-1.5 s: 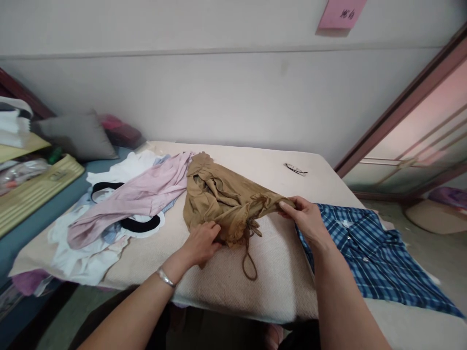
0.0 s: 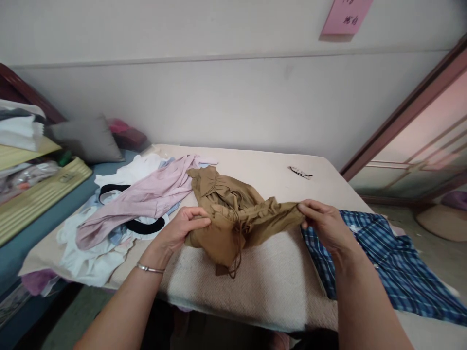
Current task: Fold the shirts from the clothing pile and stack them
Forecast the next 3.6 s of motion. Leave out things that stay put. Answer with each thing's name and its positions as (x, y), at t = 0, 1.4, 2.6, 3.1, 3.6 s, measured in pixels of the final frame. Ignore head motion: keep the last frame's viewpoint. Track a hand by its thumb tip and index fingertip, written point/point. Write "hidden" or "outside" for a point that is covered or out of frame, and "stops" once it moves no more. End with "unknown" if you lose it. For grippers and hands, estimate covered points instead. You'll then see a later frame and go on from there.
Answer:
left hand: (210, 222)/(207, 223) (205, 220)/(200, 222) (199, 209)/(198, 210) (198, 209)/(198, 209) (197, 200)/(196, 210)
right hand: (297, 206)/(299, 214) (289, 207)/(294, 217) (281, 206)/(288, 218) stops

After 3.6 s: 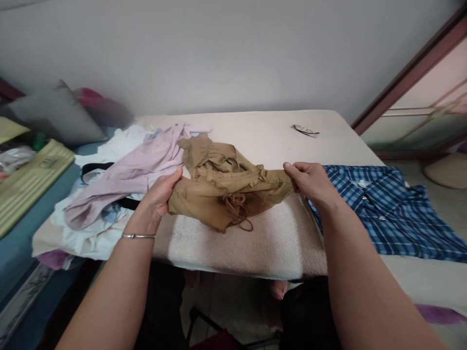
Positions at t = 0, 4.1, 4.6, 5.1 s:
tan long-sleeved blouse: (223, 187) hidden (242, 196) (225, 215)

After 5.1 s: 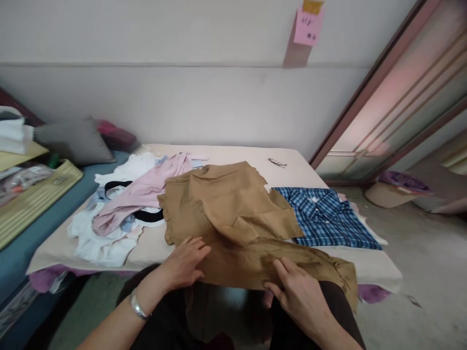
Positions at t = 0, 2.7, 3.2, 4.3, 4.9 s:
tan long-sleeved blouse: (226, 219) (267, 152) (253, 158) (238, 190) (236, 183)
left hand: (201, 269)/(208, 250) (189, 59)/(191, 66) (179, 160)/(184, 156) (192, 224)/(198, 217) (204, 199)/(202, 203)
right hand: (271, 277)/(268, 265) (417, 52)/(405, 89) (324, 193)/(317, 194) (238, 231)/(236, 231) (246, 213)/(248, 220)

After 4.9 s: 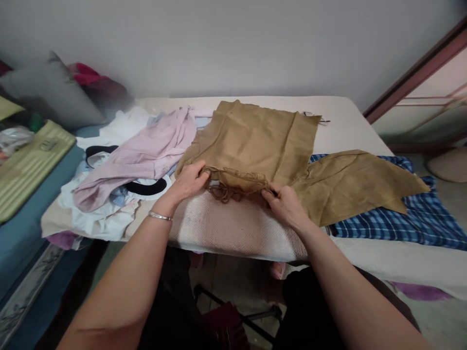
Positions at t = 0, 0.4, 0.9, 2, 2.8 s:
tan long-sleeved blouse: (254, 148) (255, 147) (253, 149) (258, 159) (244, 165)
left hand: (207, 171)/(205, 176) (208, 162)/(209, 163) (195, 174)/(193, 178) (260, 209)/(265, 203) (265, 232)/(276, 229)
right hand: (264, 191)/(267, 200) (273, 182)/(279, 194) (259, 195)/(264, 204) (305, 182)/(311, 189) unknown

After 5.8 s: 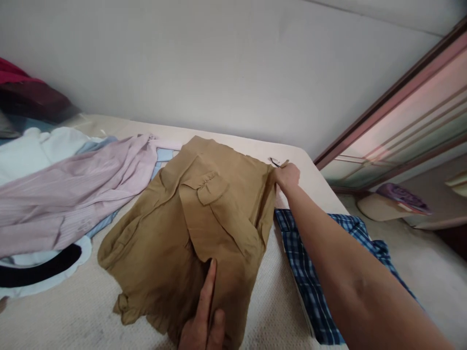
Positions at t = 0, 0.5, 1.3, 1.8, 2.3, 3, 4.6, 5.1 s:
tan long-sleeved blouse: (203, 228) (196, 226) (191, 231) (192, 229) stops
right hand: (276, 169)/(280, 167) (257, 166)/(259, 169) (205, 195)/(205, 189) (210, 151)/(210, 152) (256, 167)/(258, 167) (249, 168)/(253, 169) (248, 125)/(241, 129) (259, 160)/(256, 165)

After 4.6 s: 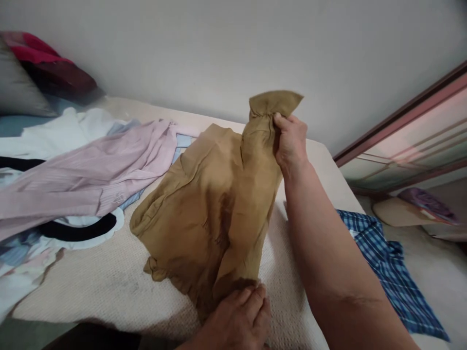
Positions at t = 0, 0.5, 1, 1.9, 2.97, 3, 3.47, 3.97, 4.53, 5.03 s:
tan long-sleeved blouse: (213, 212) (212, 212) (213, 208) (216, 216) (215, 217) (215, 217) (223, 207) (226, 207) (220, 204) (224, 207)
left hand: (270, 342)/(269, 298) (257, 316)/(246, 272) (252, 288)/(238, 249) (148, 206)/(137, 206) (134, 198)/(123, 188) (132, 196)/(121, 187) (201, 246)/(212, 242) (196, 255)/(210, 232) (194, 255)/(210, 231) (193, 247)/(205, 220)
right hand: (275, 113)/(265, 117) (278, 152)/(273, 156) unknown

